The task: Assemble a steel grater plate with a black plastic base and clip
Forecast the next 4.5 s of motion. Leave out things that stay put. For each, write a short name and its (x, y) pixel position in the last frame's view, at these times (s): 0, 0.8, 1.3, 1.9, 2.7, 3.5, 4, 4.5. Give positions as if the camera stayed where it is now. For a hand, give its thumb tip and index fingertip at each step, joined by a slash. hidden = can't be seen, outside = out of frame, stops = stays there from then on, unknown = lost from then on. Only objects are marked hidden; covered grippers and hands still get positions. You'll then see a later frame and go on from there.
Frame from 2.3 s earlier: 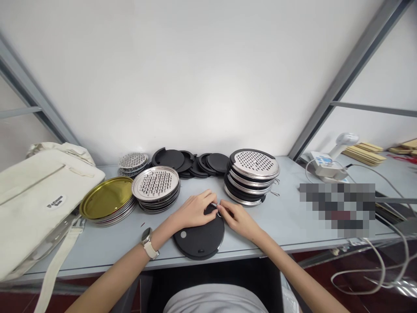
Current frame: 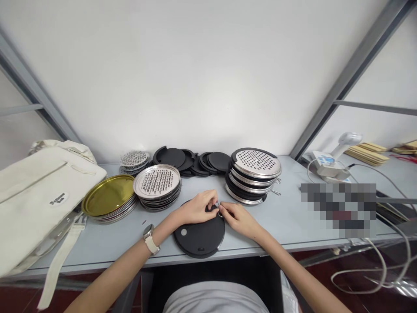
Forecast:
left hand: (216, 210)/(215, 206) (217, 210)/(217, 200) (216, 210)/(212, 206) (216, 210)/(212, 208) (215, 209)/(214, 208) (210, 201)/(212, 202) stops

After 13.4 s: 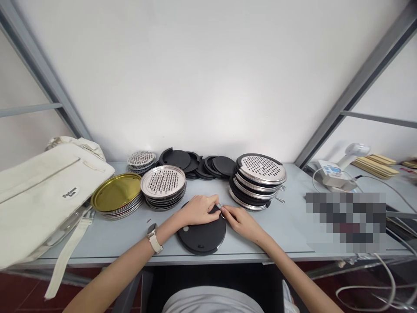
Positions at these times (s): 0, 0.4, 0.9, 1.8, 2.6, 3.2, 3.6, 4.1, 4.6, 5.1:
small metal clip: (220, 207) (221, 208) (221, 208) (228, 214) (228, 214) (231, 214) (228, 213) (227, 209) (231, 215) (223, 201)
left hand: (219, 213)/(214, 210) (219, 213)/(216, 209) (218, 213)/(215, 209) (215, 207)/(215, 205) (217, 211)/(217, 211) (219, 211)/(219, 209) (223, 213)/(226, 210) (221, 207)/(221, 208) (218, 213)/(206, 212) (218, 211)/(208, 210)
right hand: (222, 209)/(228, 221) (223, 212)/(231, 222) (224, 218)/(231, 223) (232, 218)/(232, 228) (232, 219)/(234, 222) (234, 218)/(237, 222) (233, 219)/(232, 222) (232, 219)/(228, 210) (233, 206)/(236, 218) (229, 200)/(227, 200)

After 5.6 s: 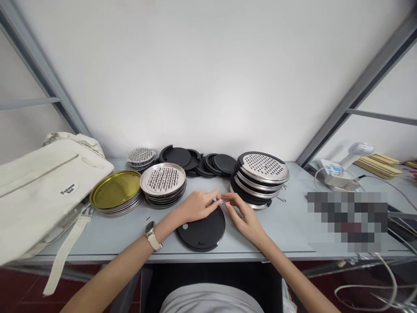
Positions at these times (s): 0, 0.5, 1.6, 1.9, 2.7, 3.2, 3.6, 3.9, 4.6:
left hand: (219, 202)/(218, 203) (220, 200)/(217, 199) (217, 209)/(214, 204) (218, 209)/(219, 204) (218, 210)/(216, 204) (218, 210)/(220, 204) (217, 210)/(221, 204) (218, 210)/(226, 201) (218, 209)/(225, 206)
right hand: (227, 205)/(223, 198) (227, 205)/(225, 210) (223, 206)/(228, 217) stops

